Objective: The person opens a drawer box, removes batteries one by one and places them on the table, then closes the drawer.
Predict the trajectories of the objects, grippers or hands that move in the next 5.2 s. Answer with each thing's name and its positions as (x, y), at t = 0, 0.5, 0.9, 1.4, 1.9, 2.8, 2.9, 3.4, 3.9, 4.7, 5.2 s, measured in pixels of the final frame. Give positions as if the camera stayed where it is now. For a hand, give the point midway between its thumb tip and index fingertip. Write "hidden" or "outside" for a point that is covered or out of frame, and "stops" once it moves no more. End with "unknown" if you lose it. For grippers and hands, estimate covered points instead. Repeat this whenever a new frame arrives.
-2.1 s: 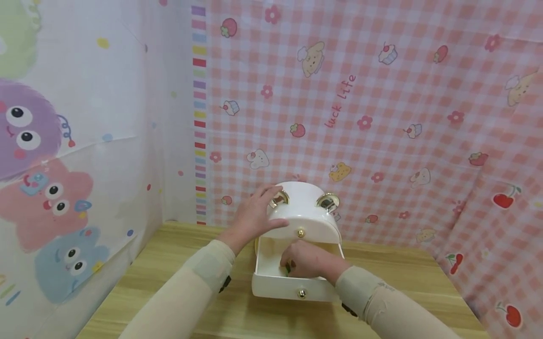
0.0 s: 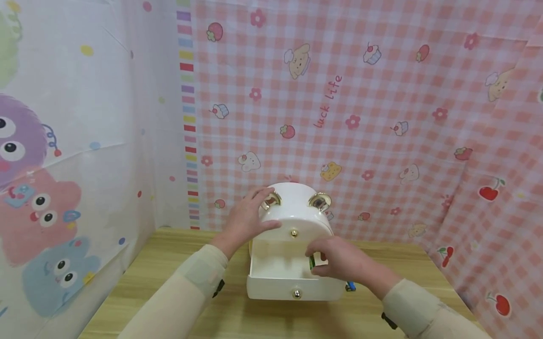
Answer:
green and black battery: (312, 263) (323, 261) (332, 258) (342, 253) (359, 251) (372, 256) (372, 257) (368, 261) (363, 268) (360, 273) (359, 277)
right hand: (307, 261) (318, 258) (325, 256) (334, 252) (348, 250) (362, 254) (362, 255) (358, 260) (354, 265) (350, 272) (348, 272)

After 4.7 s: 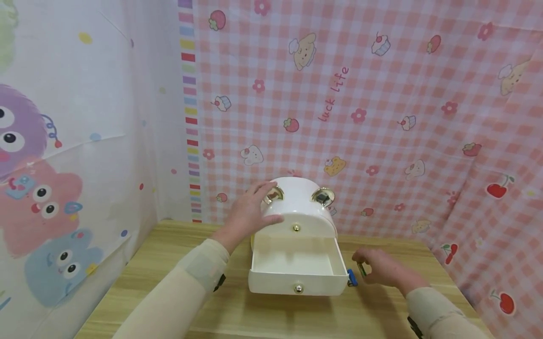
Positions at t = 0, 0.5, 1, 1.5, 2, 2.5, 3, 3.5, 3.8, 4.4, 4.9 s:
right hand: (352, 268) (350, 268) (352, 266) (352, 267) (351, 268) (351, 268) (350, 271) (352, 266) (359, 254) (352, 237) (322, 252)

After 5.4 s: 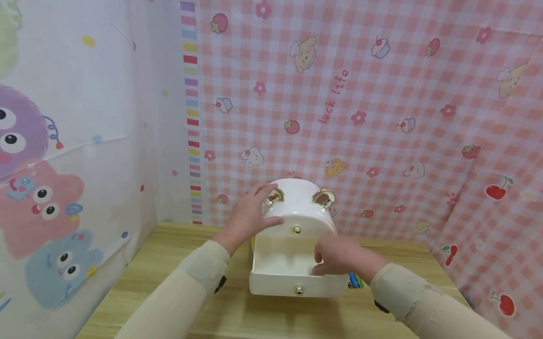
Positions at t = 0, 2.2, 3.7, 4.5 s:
green and gold battery: hidden hidden (297, 268) (306, 261)
right hand: (315, 267) (308, 273) (294, 266) (301, 261)

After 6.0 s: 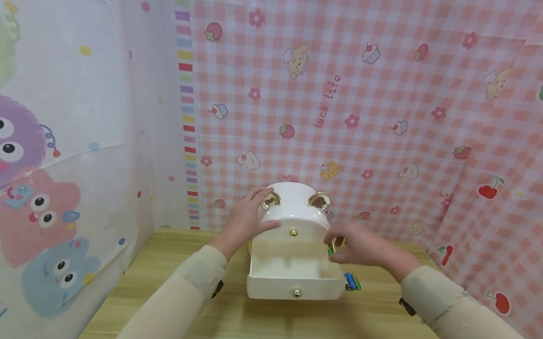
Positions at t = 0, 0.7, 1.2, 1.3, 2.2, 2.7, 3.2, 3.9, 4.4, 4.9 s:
green and gold battery: (331, 249) (362, 242) (374, 244) (376, 245) (378, 255) (377, 263) (373, 269) (369, 275) (365, 279) (362, 279)
right hand: (324, 249) (352, 242) (364, 243) (365, 244) (368, 253) (366, 260) (364, 265) (360, 271) (356, 273) (355, 275)

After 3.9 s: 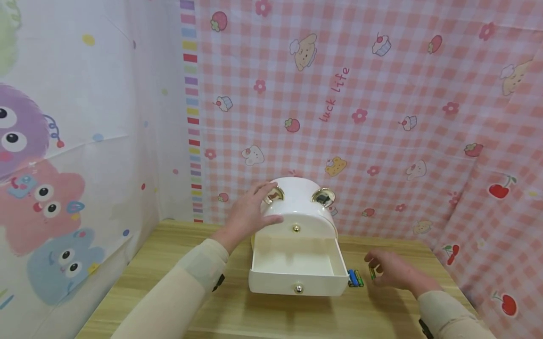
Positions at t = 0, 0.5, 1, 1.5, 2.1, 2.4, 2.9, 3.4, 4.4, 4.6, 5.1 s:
green and gold battery: (372, 273) (368, 277) (366, 277) stops
right hand: (363, 268) (359, 271) (358, 273) (356, 271) (356, 269) (355, 268) (339, 292) (315, 301) (294, 285) (294, 282) (291, 276)

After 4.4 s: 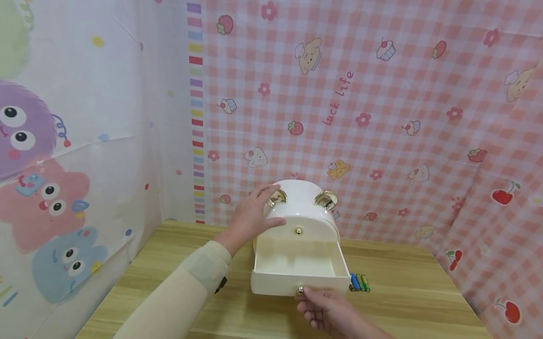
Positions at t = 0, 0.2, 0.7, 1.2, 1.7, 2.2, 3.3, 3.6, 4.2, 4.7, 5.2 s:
white drawer with gold knob: (300, 275) (300, 273) (298, 267) (298, 263) (298, 259) (298, 254) (297, 249) stops
right hand: (295, 288) (296, 285) (293, 279) (292, 274) (292, 269) (290, 260) (292, 250) (293, 250) (293, 249) (301, 255) (298, 265)

